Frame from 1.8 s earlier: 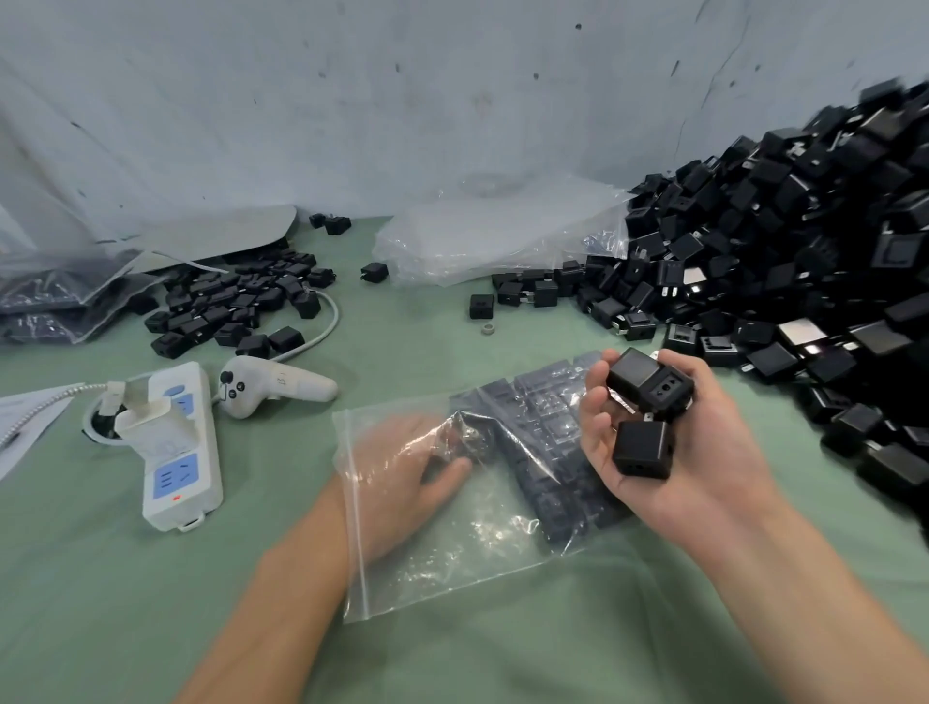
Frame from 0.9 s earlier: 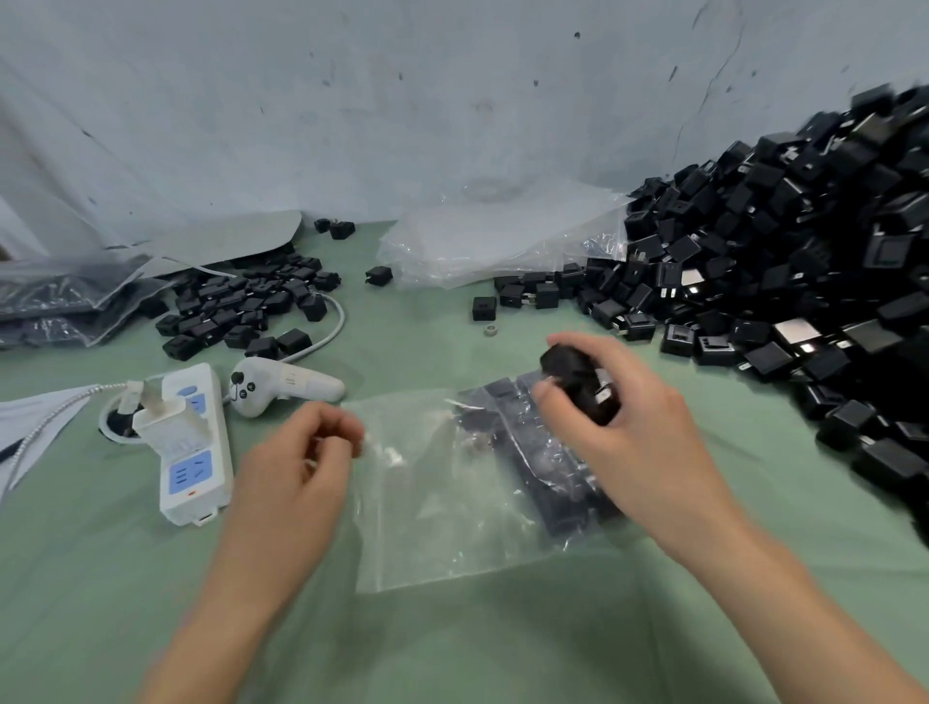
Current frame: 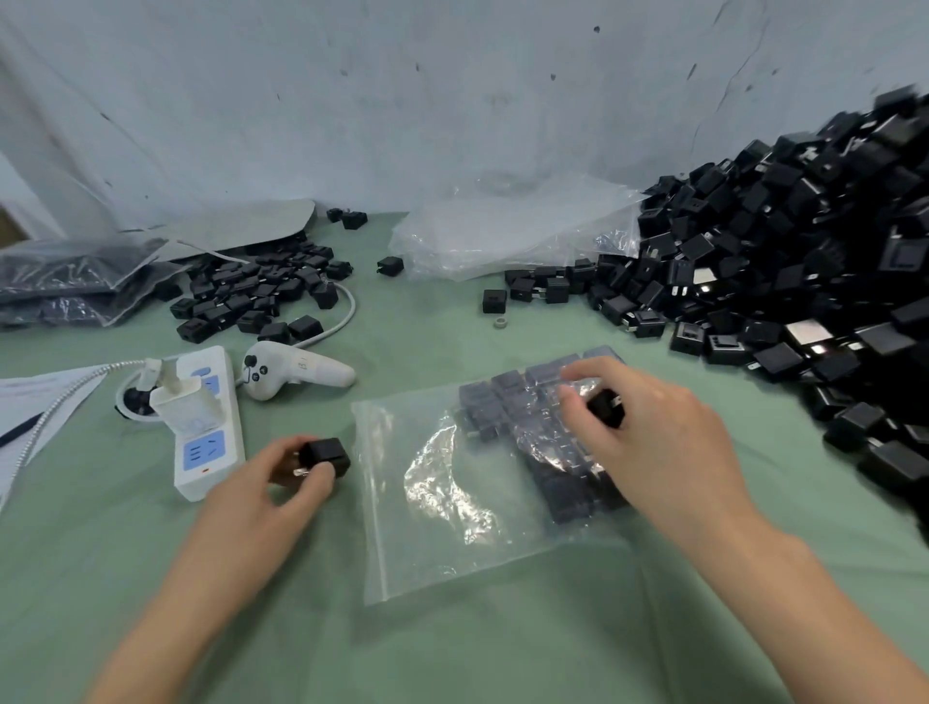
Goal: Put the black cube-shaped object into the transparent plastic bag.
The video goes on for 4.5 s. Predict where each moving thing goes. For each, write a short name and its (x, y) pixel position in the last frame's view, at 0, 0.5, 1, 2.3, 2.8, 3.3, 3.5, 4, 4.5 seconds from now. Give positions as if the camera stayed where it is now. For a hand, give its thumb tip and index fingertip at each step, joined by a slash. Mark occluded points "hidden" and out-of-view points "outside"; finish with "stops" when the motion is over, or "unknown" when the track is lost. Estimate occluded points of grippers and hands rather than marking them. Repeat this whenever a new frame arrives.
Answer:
black cube charger: (324, 457) (421, 472) (478, 459) (499, 443) stops
black cube charger: (605, 408) (615, 412) (606, 415) (523, 385) (382, 394) (382, 454) (413, 479) (473, 489) (512, 472)
black cube charger: hidden hidden hidden hidden (572, 457) (658, 446) (657, 448) hidden hidden
left hand: (331, 467)/(333, 449) (419, 502)/(423, 455) (459, 484)/(476, 434) (371, 366)/(388, 384) (377, 391)/(399, 367) (394, 469)/(386, 443) (421, 515)/(416, 462) (451, 513)/(469, 476) (501, 488)/(456, 480)
right hand: (562, 390)/(560, 382) (585, 395)/(580, 403) (577, 398)/(580, 404) (515, 410)/(518, 360) (497, 431)/(501, 361) (633, 374)/(622, 353) (632, 380)/(625, 354) (635, 374)/(630, 341) (592, 406)/(571, 387)

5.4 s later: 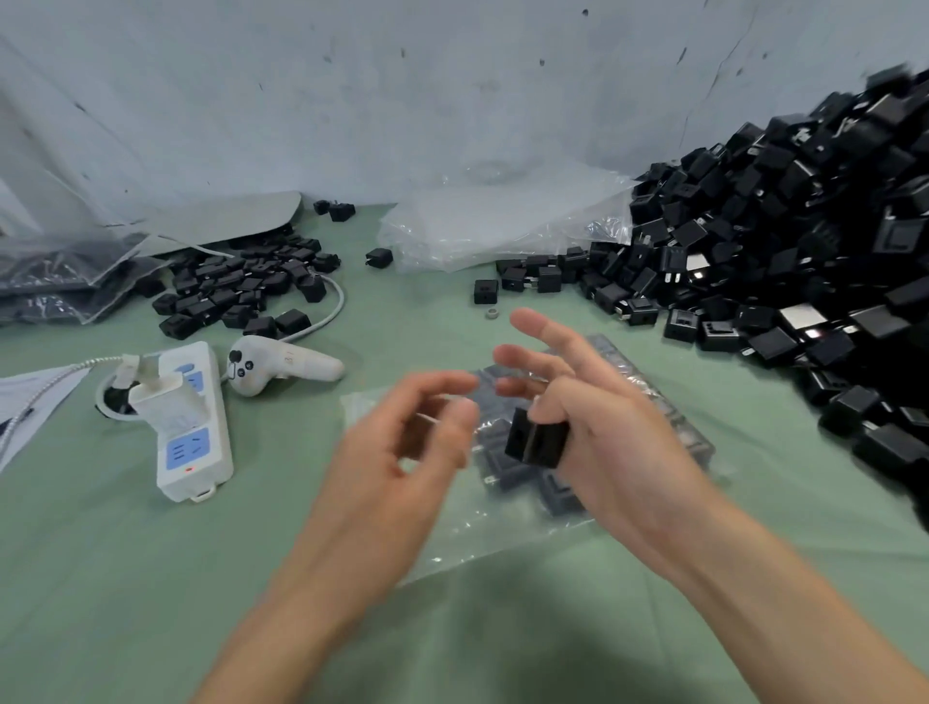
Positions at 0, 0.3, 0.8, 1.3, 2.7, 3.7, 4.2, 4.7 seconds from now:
transparent zip bag: (501, 464) (501, 464) (499, 459) (500, 460) (517, 457) (503, 464) (519, 438) (519, 438)
black cube charger: (537, 437) (489, 469) (394, 488) (431, 501) (508, 507) (523, 499) hidden hidden
left hand: (478, 415)/(492, 391) (482, 474)/(492, 437) (399, 495)/(386, 477) (416, 519)/(435, 481) (487, 532)/(459, 514) (360, 433)/(372, 469) (685, 322)/(656, 238) (741, 333)/(706, 292)
right hand: (535, 418)/(500, 328) (514, 377)/(484, 338) (567, 414)/(564, 347) (577, 413)/(559, 374) (550, 439)/(522, 423) (574, 418)/(549, 398) (707, 367)/(685, 342) (770, 357)/(776, 360)

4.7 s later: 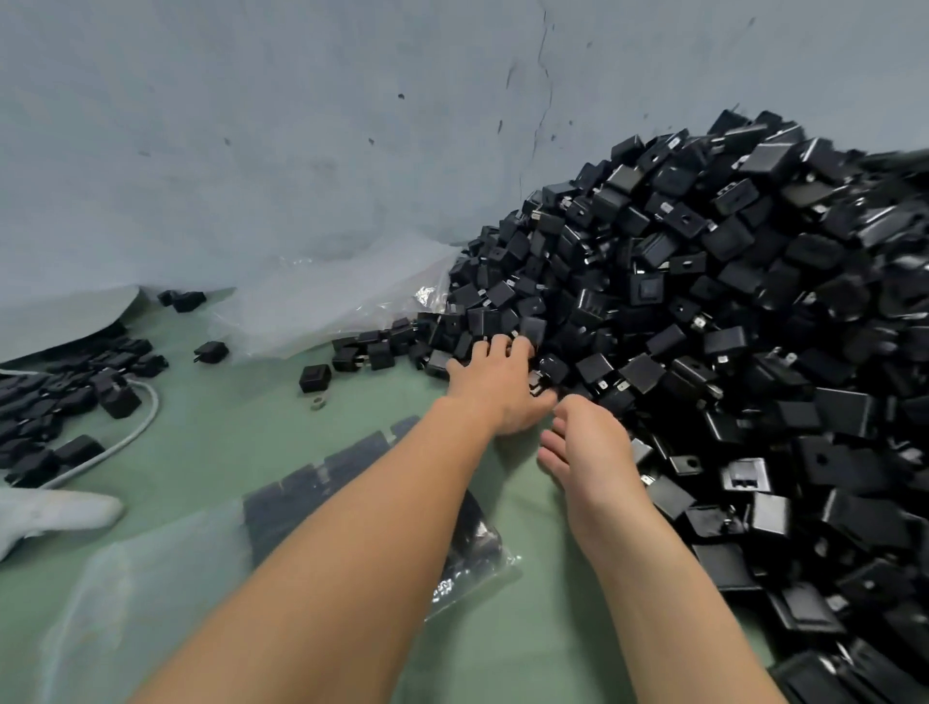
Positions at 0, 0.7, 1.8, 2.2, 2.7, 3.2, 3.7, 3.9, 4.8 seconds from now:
transparent zip bag: (269, 552) (269, 552) (269, 552) (269, 552) (214, 620) (227, 605) (222, 608) (225, 614) (208, 610)
black cube charger: hidden hidden hidden outside (65, 635) (128, 592) (179, 590) (179, 590) (185, 549)
black cube charger: hidden hidden hidden (331, 457) (363, 451) (372, 445) (370, 467) (372, 464) (379, 461)
black cube charger: hidden hidden (232, 465) (335, 419) (369, 420) (376, 413) (375, 431) (378, 428) (384, 425)
black cube charger: hidden hidden hidden (326, 489) (363, 483) (371, 476) (371, 497) (374, 496) (381, 494)
black cube charger: hidden hidden hidden (334, 516) (372, 508) (381, 501) (381, 520) (383, 518) (390, 517)
left hand: (554, 389)/(524, 350) (557, 391)/(528, 365) (185, 472)/(236, 443) outside (106, 632)/(38, 547) (155, 608)/(81, 516) (106, 598)/(74, 541) (46, 643)/(82, 612) (129, 637)/(180, 564)
right hand: (554, 423)/(552, 428) (562, 425)/(563, 420) (278, 454)/(225, 458) (336, 403)/(308, 402) (364, 410)/(353, 408) (372, 402)/(354, 407) (373, 416)/(352, 427) (375, 413)/(354, 424) (380, 412)/(360, 420)

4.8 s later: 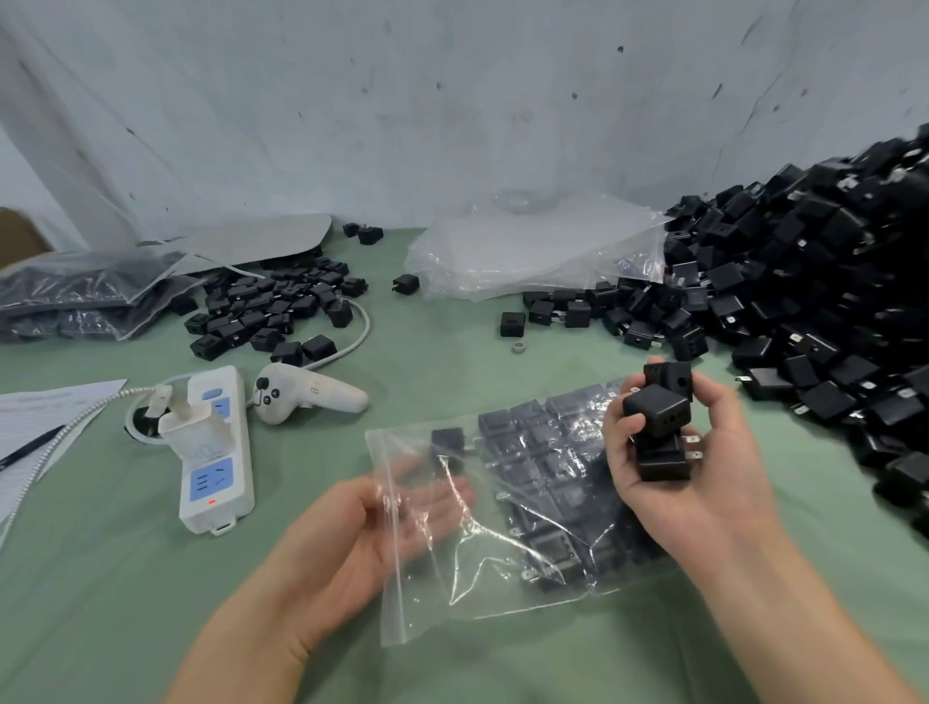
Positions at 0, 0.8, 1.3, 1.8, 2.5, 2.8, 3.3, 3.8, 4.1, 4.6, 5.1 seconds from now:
transparent zip bag: (523, 501) (522, 504) (521, 506) (550, 510) (550, 510) (550, 510) (532, 508) (534, 512) (536, 510) (536, 508) (543, 512)
black cube charger: (656, 411) (656, 410) (652, 413) (610, 421) (511, 462) (401, 432) (413, 483) (433, 481) (439, 480) (462, 470) (469, 463)
black cube charger: (668, 377) (667, 378) (664, 380) (626, 388) (534, 415) (555, 410) (591, 401) (586, 404) (589, 405) (589, 405) (579, 401)
black cube charger: (655, 441) (654, 442) (651, 443) (626, 446) (554, 448) (570, 446) (603, 438) stops
black cube charger: (663, 464) (663, 465) (660, 467) (637, 471) (567, 503) (581, 494) (612, 482) stops
left hand: (414, 505)/(441, 458) (381, 420)/(408, 423) (402, 423)/(414, 422) (330, 427)/(352, 429) (548, 463)/(531, 438) (373, 425)/(401, 417) (389, 462)/(407, 486) (388, 438)/(397, 438) (381, 447)/(387, 447) (406, 449)/(416, 452) (358, 447)/(377, 448)
right hand: (674, 364)/(632, 369) (672, 364)/(633, 372) (669, 365)/(629, 373) (626, 370)/(604, 383) (538, 393)/(518, 392) (556, 386)/(528, 402) (596, 378)/(566, 396) (585, 385)/(561, 399) (588, 384)/(565, 398) (589, 386)/(565, 398) (581, 379)/(564, 386)

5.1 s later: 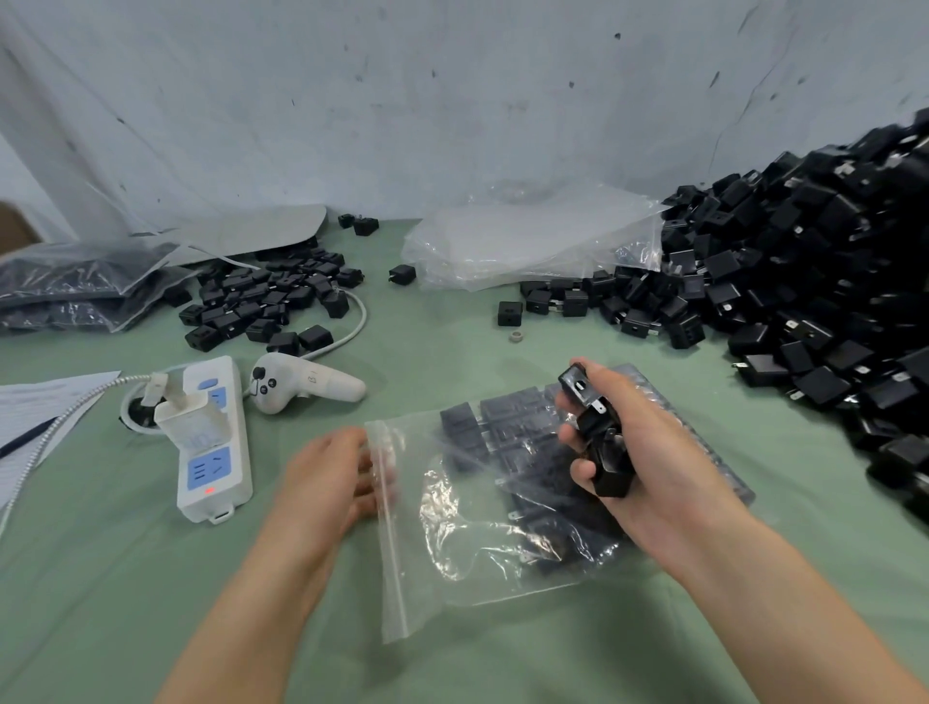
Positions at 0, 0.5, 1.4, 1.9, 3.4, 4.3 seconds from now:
black cube charger: (578, 386) (500, 405) (489, 418) (319, 420) (460, 487) (476, 480)
black cube charger: (595, 421) (551, 420) (577, 421) (574, 442) (587, 440) (590, 439)
left hand: (357, 435)/(375, 436) (462, 388)/(483, 380) (493, 435)/(492, 386) (309, 413)/(312, 396) (418, 458)/(425, 477) (423, 449)/(431, 455)
right hand: (579, 365)/(563, 372) (483, 432)/(500, 376) (523, 407)/(520, 416) (538, 425)/(516, 415) (562, 427)/(542, 419) (565, 429)/(542, 411)

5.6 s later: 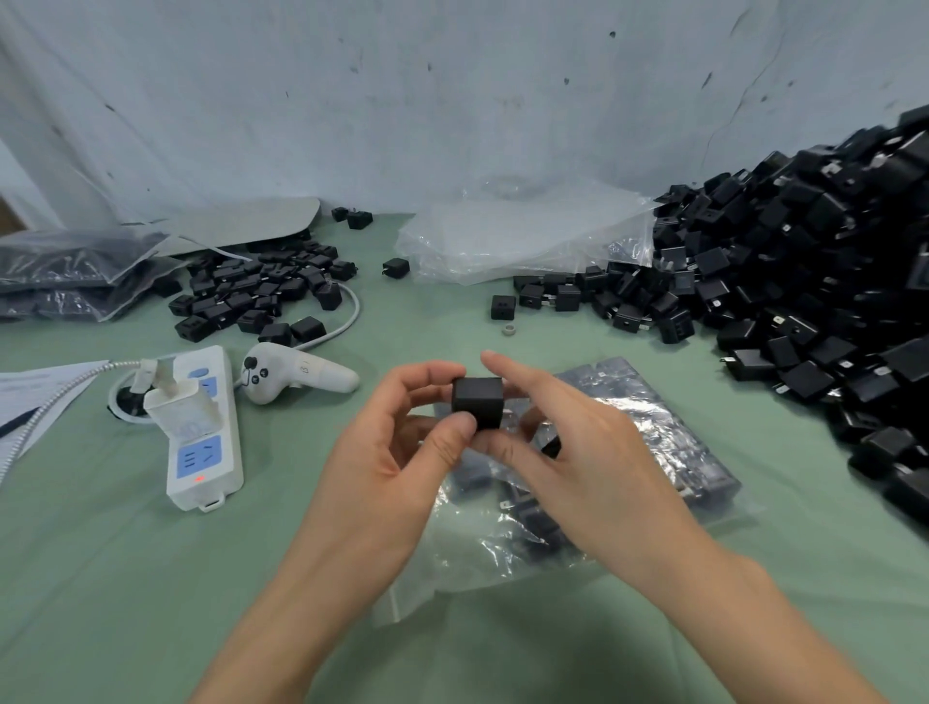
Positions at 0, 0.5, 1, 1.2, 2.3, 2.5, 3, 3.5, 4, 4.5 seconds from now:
black cube charger: (478, 402) (472, 413) (331, 448) (362, 498) (453, 523) (461, 516) (470, 506) (482, 506) stops
black cube charger: (552, 447) (566, 435) (592, 441) hidden hidden hidden hidden (589, 466) (603, 456) (517, 440)
left hand: (469, 422)/(470, 374) (456, 410)/(457, 402) (336, 441)/(328, 402) (358, 506)/(355, 440) (401, 479)/(407, 453) (407, 485)/(411, 457) (425, 483)/(427, 465) (428, 483)/(433, 468) (406, 473)/(419, 466) (432, 420)/(462, 424)
right hand: (475, 441)/(482, 352) (490, 425)/(504, 414) (543, 404)/(525, 371) (569, 407)/(553, 365) (582, 415)/(557, 393) (584, 416)/(559, 394) (583, 416)/(558, 394) (550, 445)/(533, 432) (566, 442)/(535, 415) (493, 443)/(492, 342)

